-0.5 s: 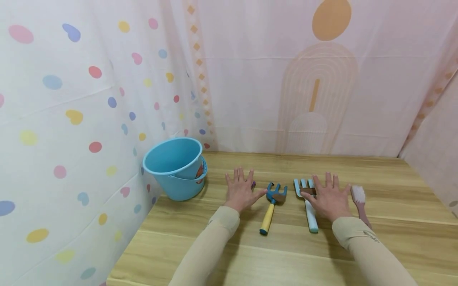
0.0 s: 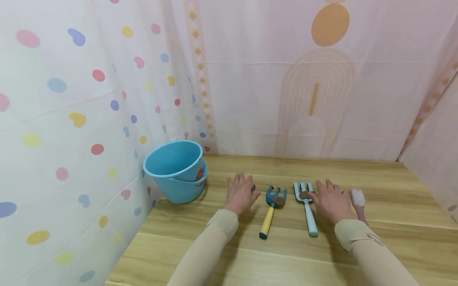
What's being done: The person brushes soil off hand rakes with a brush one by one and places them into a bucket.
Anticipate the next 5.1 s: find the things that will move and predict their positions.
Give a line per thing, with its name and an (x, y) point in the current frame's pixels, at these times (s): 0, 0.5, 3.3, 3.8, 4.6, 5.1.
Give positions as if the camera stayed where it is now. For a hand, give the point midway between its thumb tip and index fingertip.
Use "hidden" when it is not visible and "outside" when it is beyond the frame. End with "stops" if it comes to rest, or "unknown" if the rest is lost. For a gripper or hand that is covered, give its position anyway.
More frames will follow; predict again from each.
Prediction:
pink scrub brush with white bristles: (360, 209) (360, 209) (358, 204) (355, 200) (350, 195) (339, 191)
left hand: (245, 183) (244, 188) (252, 201) (256, 206) (261, 215) (261, 216)
right hand: (302, 186) (317, 194) (349, 212) unknown

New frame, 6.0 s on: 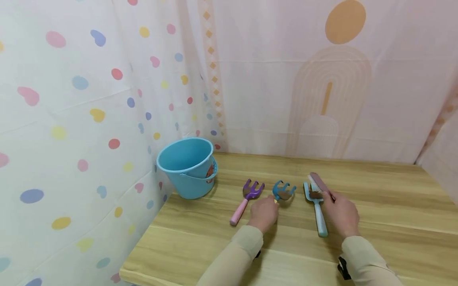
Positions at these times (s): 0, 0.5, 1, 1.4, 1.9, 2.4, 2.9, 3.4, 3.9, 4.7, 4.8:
pink scrub brush with white bristles: (324, 188) (314, 185) (306, 188) (304, 191) (301, 197) (300, 195) (305, 189) (305, 192) (299, 195) (306, 186) (304, 188)
right hand: (313, 190) (304, 187) (297, 191) (294, 195) (291, 202) (291, 196) (298, 195) (297, 197) (290, 197) (295, 190) (294, 193)

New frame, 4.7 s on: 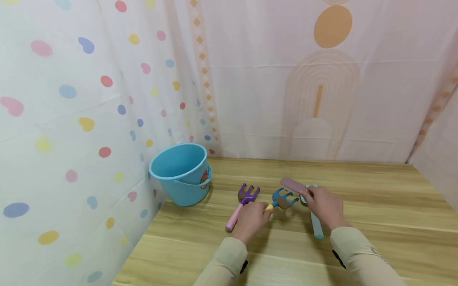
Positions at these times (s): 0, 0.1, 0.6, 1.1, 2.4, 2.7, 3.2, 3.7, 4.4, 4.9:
pink scrub brush with white bristles: (301, 189) (299, 191) (294, 199) (297, 196) stops
right hand: (290, 194) (289, 196) (285, 202) (288, 199) (290, 198) stops

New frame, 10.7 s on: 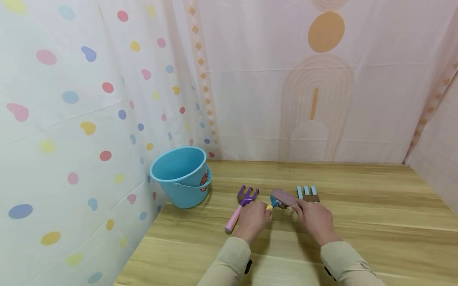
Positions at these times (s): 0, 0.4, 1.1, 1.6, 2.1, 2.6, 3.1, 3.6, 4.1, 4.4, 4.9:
pink scrub brush with white bristles: (291, 202) (293, 201) (290, 206) (290, 203) (290, 202) (291, 202) (292, 200) (297, 194) (292, 202) stops

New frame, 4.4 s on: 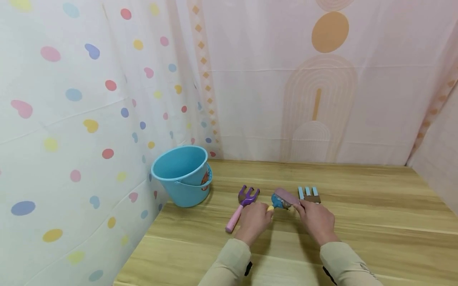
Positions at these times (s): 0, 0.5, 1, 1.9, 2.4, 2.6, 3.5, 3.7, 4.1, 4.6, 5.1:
pink scrub brush with white bristles: (294, 202) (295, 200) (304, 197) (297, 200) (298, 198) (298, 197) (303, 200) (305, 199) (292, 202) (295, 201) (294, 199)
right hand: (285, 203) (285, 203) (292, 200) (288, 202) (289, 200) (290, 200) (293, 202) (296, 202) (286, 203) stops

